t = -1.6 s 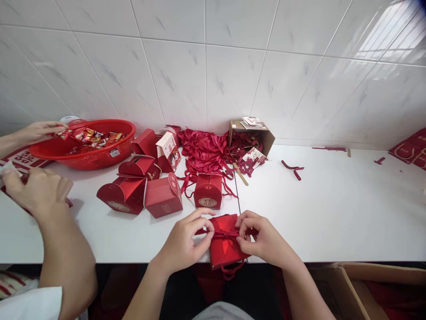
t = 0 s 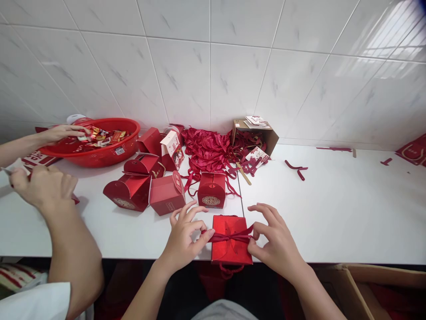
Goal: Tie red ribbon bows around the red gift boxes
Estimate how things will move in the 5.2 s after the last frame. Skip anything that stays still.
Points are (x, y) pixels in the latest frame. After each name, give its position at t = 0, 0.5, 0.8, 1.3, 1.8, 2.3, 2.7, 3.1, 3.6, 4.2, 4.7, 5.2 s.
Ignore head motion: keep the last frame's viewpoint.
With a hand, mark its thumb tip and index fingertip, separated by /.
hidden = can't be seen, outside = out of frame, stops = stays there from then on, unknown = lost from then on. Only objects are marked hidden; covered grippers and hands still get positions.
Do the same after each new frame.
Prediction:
shiny red gift box: (231, 240) (217, 247) (251, 230) (388, 149) stops
red satin ribbon: (231, 236) (218, 236) (252, 220) hidden hidden hidden hidden hidden hidden hidden hidden hidden
shiny red gift box: (212, 190) (212, 190) (212, 190) (212, 190) (212, 190) (209, 196) (209, 223) (209, 223) (209, 222) (213, 222) (212, 222) (209, 224)
red satin ribbon: hidden hidden hidden hidden hidden hidden (226, 177) (231, 184) (303, 235) (288, 240) (272, 234) (257, 236)
left hand: (209, 228)/(202, 240) (188, 222)/(195, 211) (189, 219)/(191, 213) (193, 221)/(195, 220) (195, 223)/(196, 224) (190, 221)/(192, 216) (187, 220)/(188, 215) (188, 221)/(189, 215) (184, 222)/(185, 212) (212, 218)/(220, 213) (205, 213)/(211, 210) (192, 210)/(190, 206)
right hand: (257, 238)/(258, 244) (235, 285)/(241, 216) (255, 245)/(281, 214) (297, 225)/(310, 220) (282, 218)/(288, 213) (244, 172)/(231, 174) (232, 184)/(235, 184) (250, 180)/(251, 190) (364, 202)/(333, 193) (230, 215)/(227, 223) (220, 215)/(216, 201) (325, 252)/(294, 260)

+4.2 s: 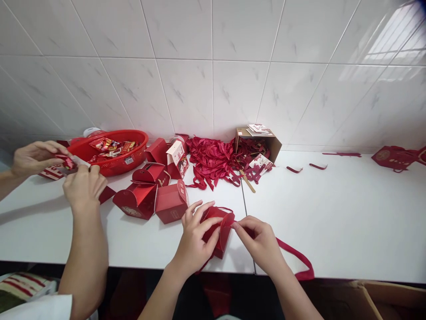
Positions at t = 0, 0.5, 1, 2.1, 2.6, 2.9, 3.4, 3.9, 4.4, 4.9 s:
red satin ribbon: (293, 252) (276, 244) (257, 246) (215, 230) (229, 229) (229, 232) (229, 230) stops
left hand: (216, 227)/(224, 221) (208, 222)/(214, 218) (196, 218)/(194, 214) (183, 234)/(179, 243) (207, 221)/(207, 224) (207, 222)/(204, 231) (209, 219)/(204, 229) (210, 220)/(203, 232) (203, 224)/(200, 233) (198, 226)/(195, 237)
right hand: (233, 224)/(230, 232) (223, 224)/(219, 210) (325, 264)/(296, 272) (239, 219)/(236, 215) (242, 243)/(242, 230) (248, 239)/(247, 237) (243, 235)/(243, 233) (246, 225)/(248, 239) (260, 231)/(266, 241) (280, 221)/(284, 247)

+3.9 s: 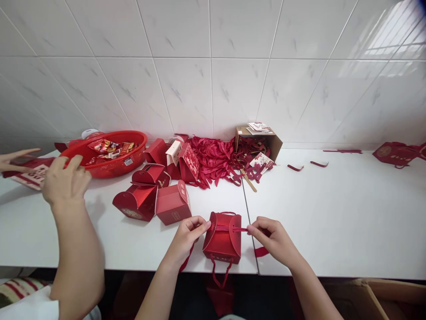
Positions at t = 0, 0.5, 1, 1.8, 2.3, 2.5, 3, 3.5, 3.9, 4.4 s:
left hand: (211, 221)/(205, 233) (204, 225)/(202, 234) (199, 228)/(196, 238) (197, 223)/(189, 236) (197, 227)/(190, 239) (198, 229)/(193, 240) (204, 231)/(200, 238) (205, 260)/(208, 254) (190, 231)/(193, 223) (171, 209)/(170, 200)
right hand: (249, 226)/(250, 239) (263, 231)/(269, 241) (282, 221)/(288, 247) (278, 235)/(281, 215) (281, 228)/(284, 219) (283, 221)/(286, 215) (266, 227)/(271, 223) (252, 245)/(250, 258) (270, 226)/(265, 227) (281, 212)/(277, 212)

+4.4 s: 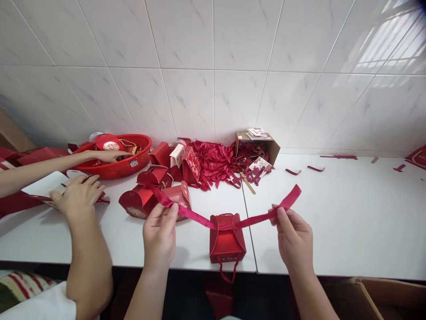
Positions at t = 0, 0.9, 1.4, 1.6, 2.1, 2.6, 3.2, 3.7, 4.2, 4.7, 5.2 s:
red satin ribbon: (227, 227) (227, 232) (226, 233) (226, 232) (232, 188) (226, 206) (224, 208) (227, 227) (227, 230) (228, 232) (233, 235)
left hand: (177, 204)/(176, 197) (208, 187)/(210, 188) (210, 192)/(211, 190) (207, 191)/(208, 192) (222, 194)/(220, 206) (222, 201)/(225, 220) (219, 204)/(230, 213) (171, 238)/(170, 233) (205, 230)/(201, 229) (212, 228)/(205, 231) (218, 242)/(222, 251)
right hand: (276, 210)/(274, 210) (261, 189)/(261, 188) (267, 191)/(265, 188) (266, 191)/(265, 188) (248, 192)/(246, 190) (243, 207)/(232, 208) (243, 210)/(227, 212) (291, 226)/(289, 227) (255, 228)/(252, 227) (246, 228)/(255, 237) (253, 225)/(255, 233)

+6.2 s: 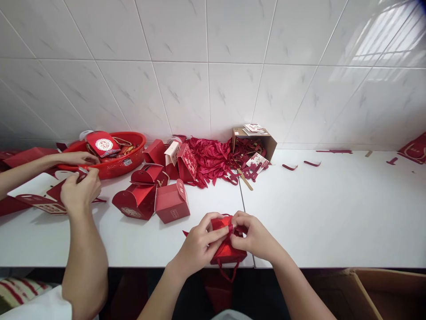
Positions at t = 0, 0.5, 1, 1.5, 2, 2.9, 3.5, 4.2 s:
shiny red gift box: hidden hidden (218, 230) (216, 225) (217, 226) (341, 175) (397, 152) (397, 152)
red satin ribbon: (230, 229) (228, 233) (223, 230) (221, 230) (220, 232) (347, 169) hidden hidden
left hand: (220, 235)/(234, 232) (223, 232)/(229, 237) (210, 227)/(213, 230) (206, 226)/(204, 235) (201, 227)/(198, 234) (190, 227)/(194, 225) (179, 216)/(141, 211) (163, 196)/(154, 193)
right hand: (233, 238)/(234, 239) (233, 240)/(231, 243) (242, 233)/(239, 232) (243, 232)/(245, 234) (249, 231)/(251, 233) (300, 217)/(328, 215) (295, 221)/(303, 215) (296, 221)/(303, 216)

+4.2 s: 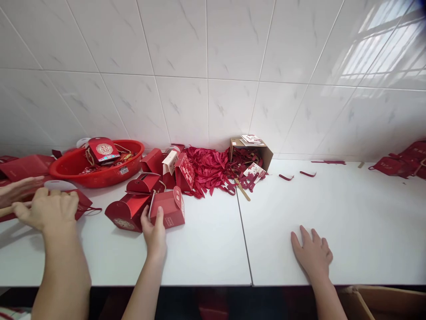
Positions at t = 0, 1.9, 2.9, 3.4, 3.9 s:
matte pinkish-red gift box: (168, 208) (206, 242) (211, 242) (211, 244) (211, 239)
red satin ribbon: hidden (301, 229) (281, 261) (276, 256) hidden
left hand: (160, 207)/(150, 203) (190, 242)/(182, 228) (211, 235)/(219, 231) (211, 225)/(217, 227) (207, 225)/(199, 213)
right hand: (295, 234)/(302, 228) (282, 224)/(285, 208) (221, 238)/(232, 238) (220, 235)/(219, 225) unknown

